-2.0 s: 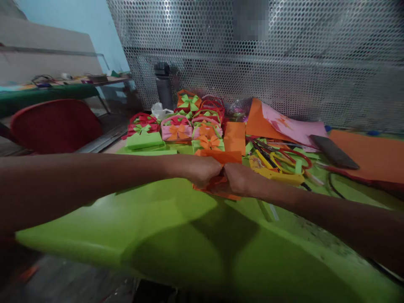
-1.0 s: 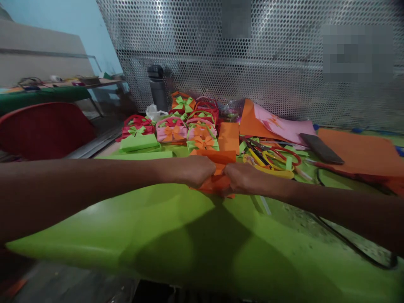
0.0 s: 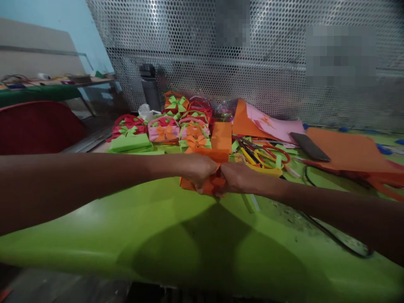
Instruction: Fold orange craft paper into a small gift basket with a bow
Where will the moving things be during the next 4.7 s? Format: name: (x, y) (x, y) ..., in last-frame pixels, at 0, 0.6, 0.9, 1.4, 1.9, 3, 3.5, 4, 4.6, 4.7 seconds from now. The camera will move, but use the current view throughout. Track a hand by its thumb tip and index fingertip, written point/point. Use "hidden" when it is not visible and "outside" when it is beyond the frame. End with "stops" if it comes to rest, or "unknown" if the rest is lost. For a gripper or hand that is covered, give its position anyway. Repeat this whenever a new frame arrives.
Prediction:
folded orange paper basket: (207, 177) (207, 176) (209, 176) (209, 170) (205, 165) (206, 174) stops
right hand: (217, 194)/(219, 182) (222, 193)/(221, 183) (227, 188)/(231, 182) (234, 200)/(230, 205) (230, 195)/(224, 199) (219, 196)/(221, 203) (219, 194)/(222, 198) (218, 195)/(223, 200) (219, 186)/(222, 192) (222, 184)/(222, 190)

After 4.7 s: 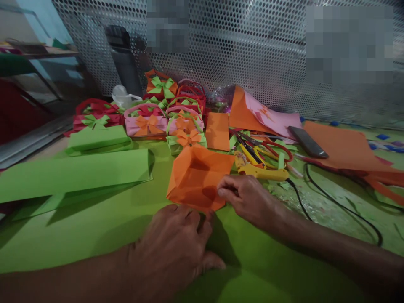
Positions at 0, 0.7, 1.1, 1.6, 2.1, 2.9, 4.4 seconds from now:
folded orange paper basket: (200, 178) (200, 178) (200, 178) (200, 179) (199, 179) (194, 172) (195, 199)
left hand: (221, 262)/(208, 226) (220, 256)/(209, 221) (219, 258)/(207, 222) (219, 259)/(207, 219) (218, 258)/(204, 234) (201, 211)/(207, 208) (194, 282)/(189, 265)
right hand: (221, 191)/(222, 199) (220, 206)/(224, 206) (228, 202)/(230, 204) (214, 204)/(229, 201) (219, 200)/(232, 200) (237, 153)/(236, 152) (223, 209)/(225, 219)

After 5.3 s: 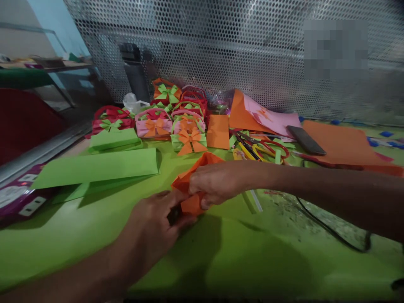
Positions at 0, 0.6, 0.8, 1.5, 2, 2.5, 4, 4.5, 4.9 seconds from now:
folded orange paper basket: (196, 183) (197, 184) (196, 184) (194, 184) (194, 183) (194, 182) (201, 179) (206, 181) (206, 183)
left hand: (191, 211)/(189, 201) (190, 207)/(189, 208) (190, 208)/(190, 203) (176, 216)/(187, 200) (183, 242)/(190, 223) (191, 272)/(188, 236) (189, 223)/(188, 225) (189, 212)/(188, 221) (176, 234)/(182, 237)
right hand: (207, 205)/(206, 203) (218, 201)/(211, 198) (213, 202)/(209, 197) (201, 208)/(204, 199) (202, 206)/(203, 198) (206, 199)/(202, 193) (208, 217)/(205, 218) (207, 218)/(211, 228) (209, 225)/(209, 229)

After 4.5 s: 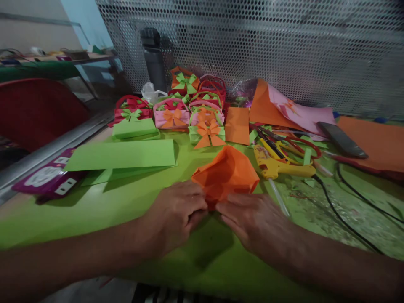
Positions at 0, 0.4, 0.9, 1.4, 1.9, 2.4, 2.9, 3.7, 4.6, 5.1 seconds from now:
left hand: (208, 208)/(206, 216) (196, 229)/(201, 232) (210, 220)/(213, 217) unknown
right hand: (225, 215)/(230, 225) (227, 222)/(227, 227) (225, 216)/(227, 223) (231, 213)/(226, 217) (218, 209)/(219, 214) (219, 204)/(219, 211) (217, 202)/(220, 211) (216, 203)/(218, 210) (223, 227)/(219, 224) (237, 228)/(227, 225)

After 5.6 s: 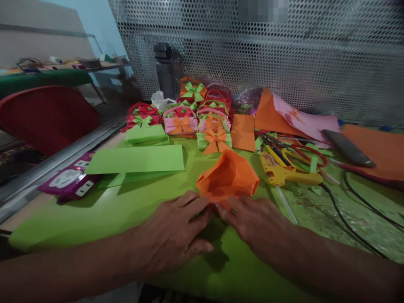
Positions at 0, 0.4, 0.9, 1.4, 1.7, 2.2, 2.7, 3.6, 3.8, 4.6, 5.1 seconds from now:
folded orange paper basket: (228, 178) (227, 179) (228, 178) (227, 181) (226, 179) (228, 183) (231, 170) (256, 149) (258, 149) (261, 149) (258, 151)
left hand: (215, 251)/(210, 218) (215, 247)/(211, 217) (215, 255)/(219, 211) (219, 258)/(219, 211) (231, 268)/(220, 216) (216, 258)/(214, 218) (222, 206)/(228, 177) (245, 146)/(222, 148) (245, 148)/(222, 148) (247, 150)/(230, 152) (263, 143)/(244, 157)
right hand: (237, 224)/(219, 210) (243, 230)/(221, 215) (240, 235)/(227, 222) (245, 237)/(230, 225) (242, 226)/(234, 222) (239, 225)/(233, 221) (238, 179)/(228, 185) (259, 141)/(257, 143) (259, 145)/(257, 146) (261, 140)/(250, 124) (259, 145)/(249, 126)

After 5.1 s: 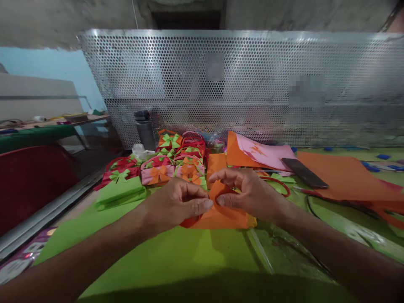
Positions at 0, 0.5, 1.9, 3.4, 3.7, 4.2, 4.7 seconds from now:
folded orange paper basket: (216, 210) (214, 214) (203, 209) (211, 211) (212, 212) (212, 210) (207, 214)
left hand: (215, 205)/(204, 218) (215, 209)/(205, 216) (209, 192)/(201, 190) (209, 193)/(206, 200) (212, 195)/(211, 203) (212, 201)/(217, 205) (203, 201)/(208, 215)
right hand: (217, 201)/(209, 183) (218, 197)/(210, 181) (214, 191)/(217, 197) (213, 200)/(210, 190) (214, 197)/(212, 192) (217, 193)/(215, 197) (217, 196)/(214, 201)

